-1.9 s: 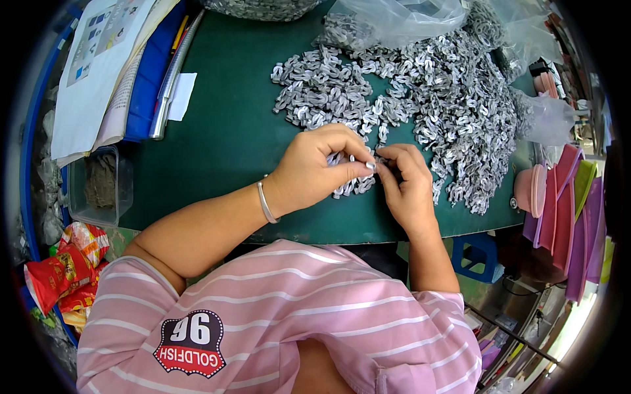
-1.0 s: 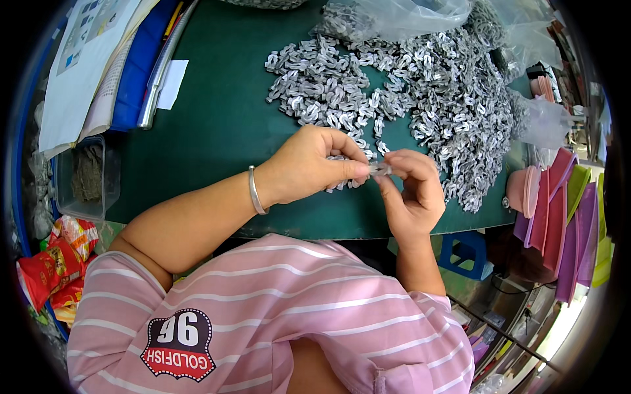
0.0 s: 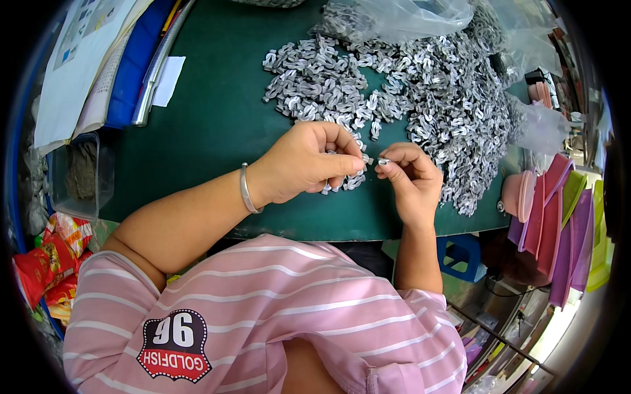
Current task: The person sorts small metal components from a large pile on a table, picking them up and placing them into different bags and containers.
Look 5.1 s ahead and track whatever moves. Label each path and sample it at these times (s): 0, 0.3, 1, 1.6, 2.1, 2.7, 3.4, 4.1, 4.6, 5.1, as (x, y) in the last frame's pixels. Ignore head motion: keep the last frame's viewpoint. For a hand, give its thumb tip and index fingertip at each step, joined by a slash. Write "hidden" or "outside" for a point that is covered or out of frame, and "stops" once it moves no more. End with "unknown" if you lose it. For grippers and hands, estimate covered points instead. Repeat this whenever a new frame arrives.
handful of small metal clips: (333, 154) (334, 174) (317, 149) (325, 153) (325, 142) (334, 155) (326, 143) (330, 146) (324, 147) (307, 141)
small silver metal clip: (384, 162) (360, 173) hidden hidden hidden hidden hidden hidden hidden hidden
small silver metal clip: hidden hidden (382, 139) (360, 149) hidden hidden hidden hidden hidden hidden
left hand: (361, 161)/(357, 161) (358, 145)/(360, 158) (340, 131)/(346, 132) (342, 132)/(352, 141) (357, 139)/(352, 140) (360, 156)/(365, 160) (333, 105)/(349, 120) (355, 165)/(357, 144) (353, 160)/(351, 154) (323, 103)/(342, 113)
right hand: (380, 165)/(387, 159) (380, 168)/(382, 163) (382, 141)/(388, 135) (391, 158)/(402, 139) (374, 165)/(377, 157) (376, 174)/(400, 157) (363, 147)/(364, 140) (376, 128)/(383, 127) (376, 127)/(382, 125) (372, 126)/(378, 123)

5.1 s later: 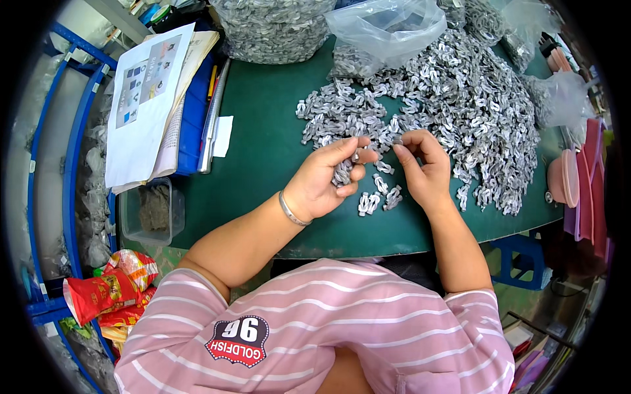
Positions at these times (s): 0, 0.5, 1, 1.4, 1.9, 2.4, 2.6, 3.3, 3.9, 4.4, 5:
handful of small metal clips: hidden hidden hidden hidden hidden hidden hidden (335, 158) (355, 166) (360, 181) (349, 171)
small silver metal clip: (397, 141) (387, 144) (389, 144) (397, 152) (385, 159) (391, 171) (379, 155) hidden hidden hidden hidden
small silver metal clip: hidden hidden hidden hidden hidden hidden (383, 173) (379, 171) (384, 162) (388, 168) (370, 157)
left hand: (348, 137)/(366, 142) (344, 134)/(361, 135) outside (354, 107)/(356, 99) (387, 174)/(385, 150) (386, 174)/(386, 167) (375, 159)/(372, 153) (356, 143)/(353, 136) (387, 167)/(378, 163) (376, 150)/(382, 161) (360, 144)/(371, 150)
right hand: (398, 148)/(402, 144) (398, 146)/(401, 142) (391, 151)/(392, 138) (395, 157)/(417, 125) (398, 151)/(392, 144) (394, 163)/(392, 156) (395, 155)/(393, 148) (390, 168)/(390, 160) (396, 163)/(396, 156) (396, 169)/(412, 148) (383, 182)/(381, 169)

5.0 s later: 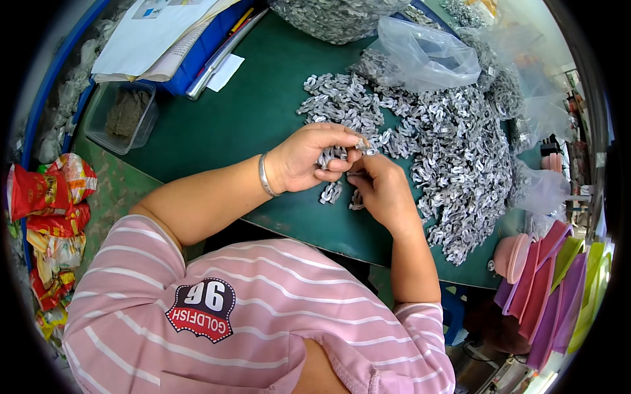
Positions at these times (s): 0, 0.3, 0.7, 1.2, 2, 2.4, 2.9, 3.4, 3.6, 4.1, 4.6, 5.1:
handful of small metal clips: (331, 156) (326, 151) (337, 163) (324, 148) (317, 143) (318, 138) (329, 157) (332, 150) (325, 136) (319, 141) (329, 145) (323, 151)
small silver metal clip: (353, 174) (362, 157) (369, 170) (355, 141) hidden hidden hidden hidden hidden hidden hidden hidden
small silver metal clip: hidden (358, 204) (358, 204) (350, 183) (350, 168) (352, 172) (369, 161) (364, 162) (358, 139) hidden hidden hidden
small silver metal clip: hidden hidden hidden hidden hidden hidden hidden hidden hidden (354, 171) (359, 160) (359, 153)
left hand: (353, 136)/(360, 146) (353, 139)/(351, 144) (364, 176)/(365, 165) (351, 132)/(358, 133) (333, 108)/(341, 121) (342, 124)/(343, 127) (356, 149)/(351, 154) (354, 166)/(356, 157) (353, 148)/(353, 139) (342, 119)/(342, 124) (356, 158)/(353, 153) (350, 144)/(354, 143)
right hand: (353, 181)/(356, 169) (366, 163)/(369, 157) (372, 172)/(376, 163) (357, 193)/(360, 181) (358, 170)/(360, 162) (355, 173)/(357, 164) (371, 164)/(375, 159) (366, 157)/(362, 141) (373, 166)/(364, 150) (359, 174)/(367, 168) (366, 163)/(372, 156) (359, 159)/(365, 151)

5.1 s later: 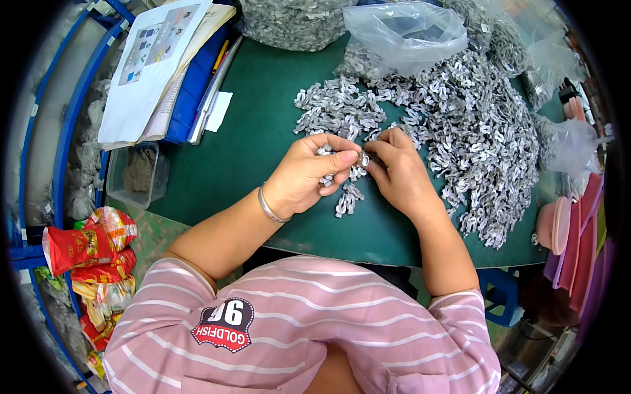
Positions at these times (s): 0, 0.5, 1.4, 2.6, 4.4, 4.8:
small silver metal clip: hidden (373, 151) (338, 150) hidden hidden hidden
small silver metal clip: hidden hidden hidden (374, 163) (374, 144) (366, 152)
left hand: (350, 152)/(355, 150) (342, 138)/(343, 147) (342, 154)/(349, 145) (353, 158)/(352, 152) (370, 151)/(369, 144) (362, 154)/(357, 150)
right hand: (369, 162)/(373, 152) (373, 160)/(373, 151) (370, 176)/(371, 166) (373, 171)/(374, 152) (371, 153)/(376, 147) (365, 158)/(370, 150)

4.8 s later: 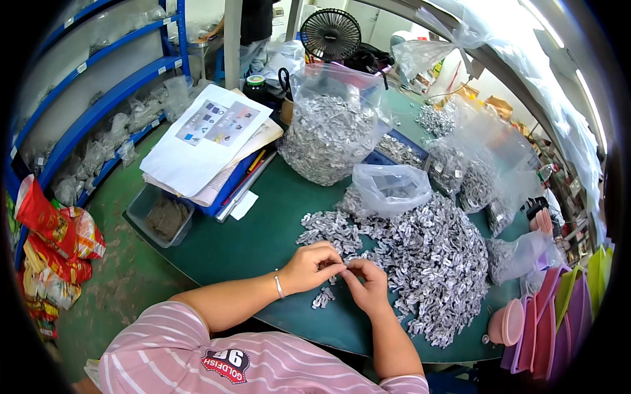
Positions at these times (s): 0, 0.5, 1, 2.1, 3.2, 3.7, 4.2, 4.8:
small silver metal clip: (345, 267) (346, 268) (347, 267) (359, 268) (342, 267) hidden hidden hidden
left hand: (342, 267)/(340, 264) (343, 269)/(340, 266) (343, 267)/(340, 265) (351, 271)/(349, 268) (338, 269)/(341, 264) (344, 337)/(346, 331) unknown
right hand: (343, 271)/(348, 266) (345, 272)/(349, 269) (346, 272)/(350, 268) (356, 273)/(358, 268) (372, 263)/(371, 257) (350, 281)/(355, 278) (437, 292)/(452, 285) (350, 328)/(353, 328)

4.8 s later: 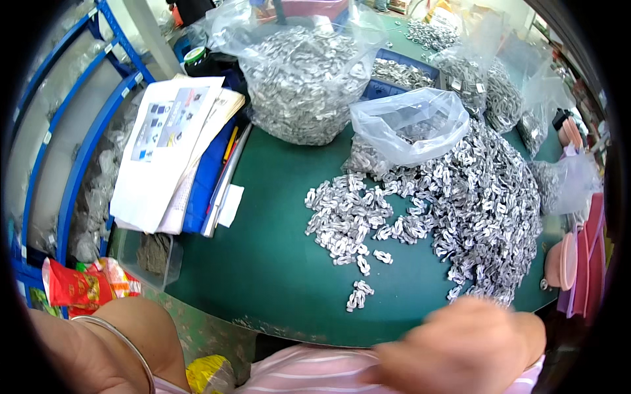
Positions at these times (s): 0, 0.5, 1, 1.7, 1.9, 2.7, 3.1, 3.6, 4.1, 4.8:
small silver metal clip: (383, 257) (383, 257) (383, 257) (383, 257) (383, 257) (383, 257) (381, 257) (364, 271) (358, 257) hidden
right hand: (387, 376)/(392, 373) outside outside outside outside (416, 302)/(419, 298) (399, 253)/(398, 248) (370, 270)/(374, 263) (389, 254)/(393, 247) (370, 269)/(374, 265)

